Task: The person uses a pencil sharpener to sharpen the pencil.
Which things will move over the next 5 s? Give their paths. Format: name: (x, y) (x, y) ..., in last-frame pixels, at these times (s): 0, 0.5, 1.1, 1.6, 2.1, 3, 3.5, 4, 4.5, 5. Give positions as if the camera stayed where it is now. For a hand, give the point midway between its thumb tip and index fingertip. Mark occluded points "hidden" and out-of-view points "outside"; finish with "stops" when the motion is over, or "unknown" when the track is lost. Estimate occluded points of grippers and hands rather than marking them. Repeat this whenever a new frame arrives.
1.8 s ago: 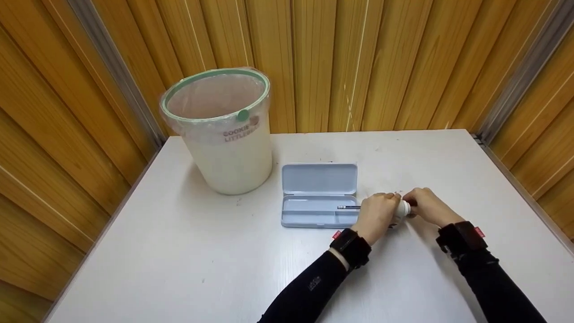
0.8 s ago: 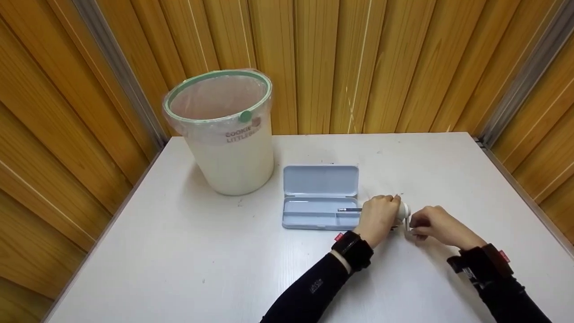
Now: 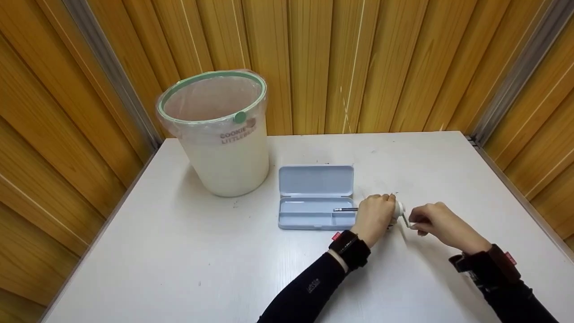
right hand: (416, 231) (415, 229) (413, 227) (416, 218) (416, 202) (403, 209) (404, 218) (406, 229) (416, 236) (418, 228)

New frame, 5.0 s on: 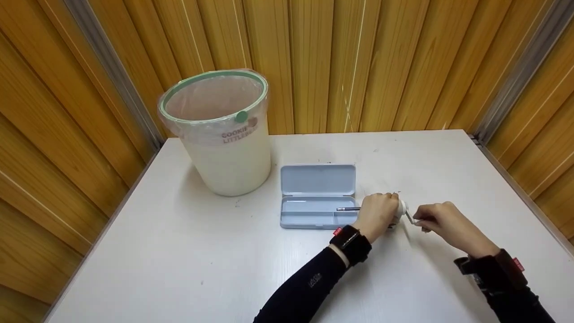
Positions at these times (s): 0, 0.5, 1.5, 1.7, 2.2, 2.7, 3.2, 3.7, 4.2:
right hand: (420, 227) (421, 218) (415, 195) (413, 194) (412, 194) (408, 198) (406, 209) (408, 219) (407, 224)

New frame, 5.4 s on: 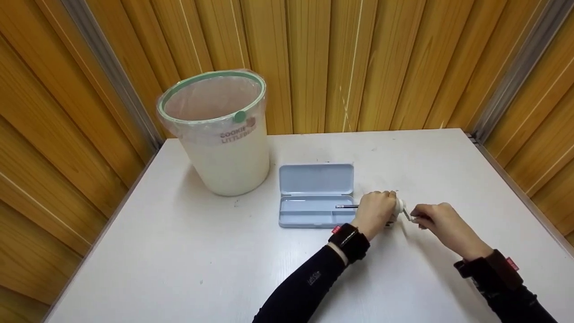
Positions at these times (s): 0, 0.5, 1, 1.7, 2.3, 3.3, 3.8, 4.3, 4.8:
right hand: (416, 223) (418, 212) (412, 194) (409, 191) (405, 197) (406, 221) (407, 228) (416, 231) (417, 226)

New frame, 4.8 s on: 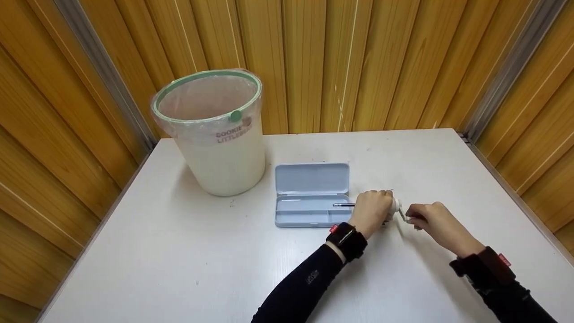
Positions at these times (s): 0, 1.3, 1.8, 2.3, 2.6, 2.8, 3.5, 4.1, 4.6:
right hand: (411, 225) (414, 204) (405, 190) (401, 190) (399, 192) (398, 197) (399, 219) (406, 229) (409, 230)

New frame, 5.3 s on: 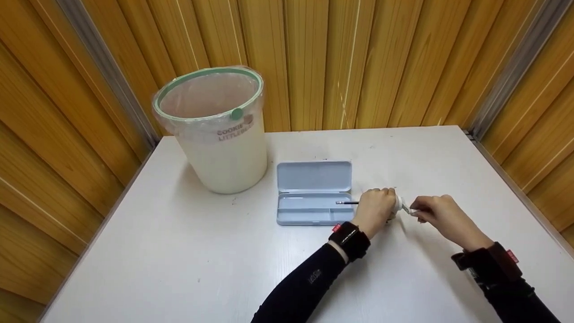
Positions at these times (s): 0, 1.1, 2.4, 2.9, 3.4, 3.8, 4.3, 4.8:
right hand: (415, 218) (411, 192) (403, 190) (406, 209) (404, 216) (405, 222) (414, 228) (417, 211)

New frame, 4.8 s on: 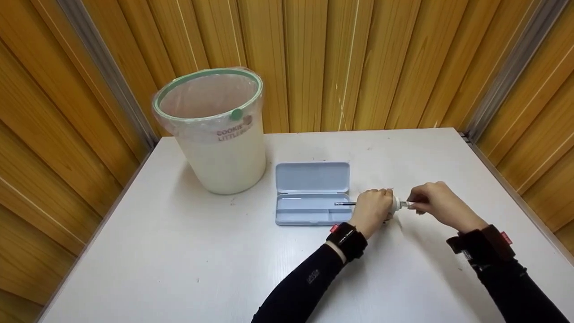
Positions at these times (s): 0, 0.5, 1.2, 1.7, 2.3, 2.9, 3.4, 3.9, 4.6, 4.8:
right hand: (414, 211) (411, 203) (401, 194) (399, 208) (402, 222) (408, 229) (414, 225) (414, 211) (409, 200) (409, 197)

